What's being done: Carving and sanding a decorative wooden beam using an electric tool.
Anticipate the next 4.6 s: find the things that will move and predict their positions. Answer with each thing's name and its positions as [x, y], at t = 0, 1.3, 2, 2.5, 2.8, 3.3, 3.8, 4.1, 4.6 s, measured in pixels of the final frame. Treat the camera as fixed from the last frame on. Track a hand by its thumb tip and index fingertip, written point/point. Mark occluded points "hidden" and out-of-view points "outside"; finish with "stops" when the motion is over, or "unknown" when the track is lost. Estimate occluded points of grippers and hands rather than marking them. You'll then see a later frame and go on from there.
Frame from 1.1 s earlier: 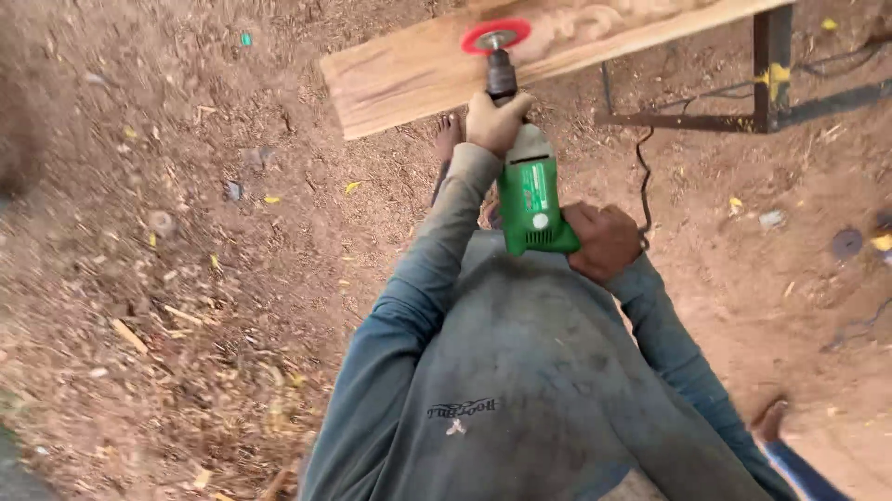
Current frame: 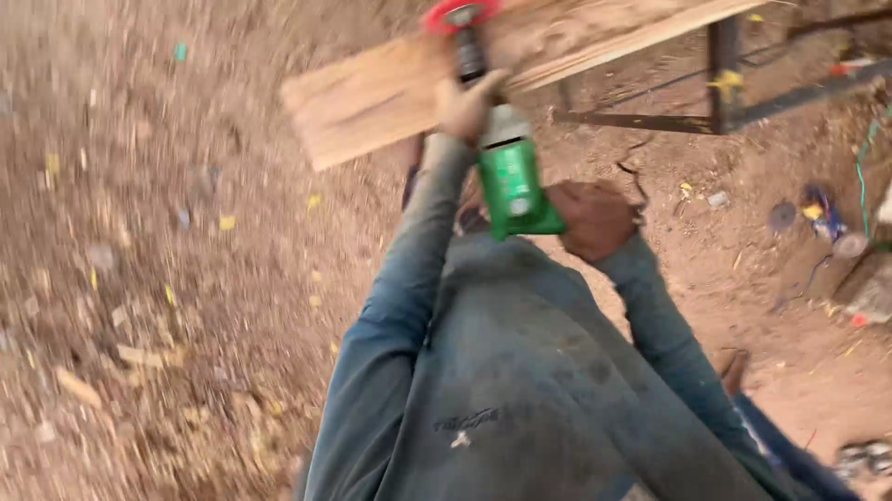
green electric drill with red sanding wheel: [503, 150] [803, 57] outside [830, 21] outside [847, 21] [604, 165] [610, 140] [689, 60]
left hand: [500, 77]/[491, 82] [822, 5]/[807, 2] outside outside outside outside [571, 106]/[562, 115] [605, 74]/[581, 62] outside
right hand: [557, 220]/[546, 199] [820, 151]/[830, 117] [839, 75]/[860, 34] [843, 124]/[847, 97] outside [838, 126]/[852, 95] [668, 211]/[657, 191] [676, 214]/[662, 181] [691, 158]/[705, 120]

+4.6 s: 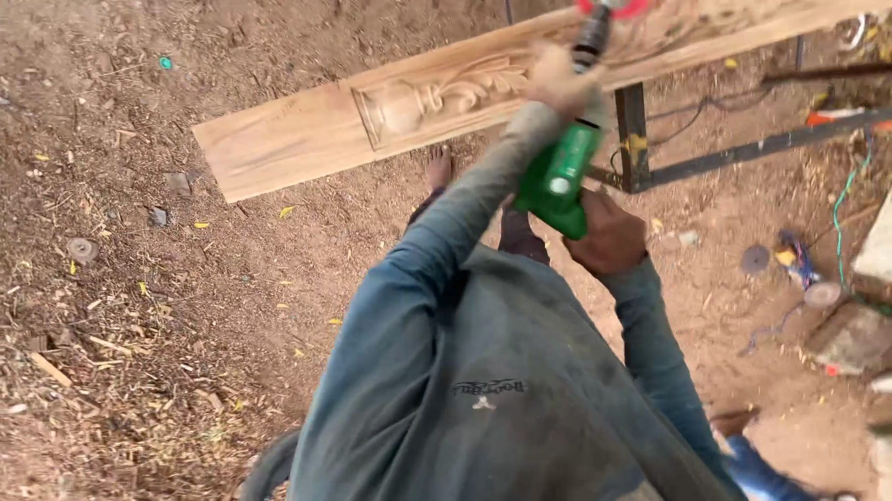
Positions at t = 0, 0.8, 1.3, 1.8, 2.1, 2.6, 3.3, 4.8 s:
green electric drill with red sanding wheel: [577, 135] [460, 189] [510, 149] [405, 197] [365, 231] [489, 232] [729, 208] [554, 235]
left hand: [599, 74]/[573, 69] [465, 123]/[447, 121] [527, 83]/[483, 73] [402, 135]/[363, 130] [337, 178]/[309, 179] [470, 178]/[453, 175] [778, 148]/[758, 133] [613, 207]/[618, 193]
right hand: [563, 229]/[574, 197] [490, 272]/[486, 235] [499, 238]/[507, 207] [451, 269]/[442, 235] [438, 274]/[421, 254] [552, 291]/[540, 272] [709, 284]/[729, 259] [528, 286]/[533, 281]

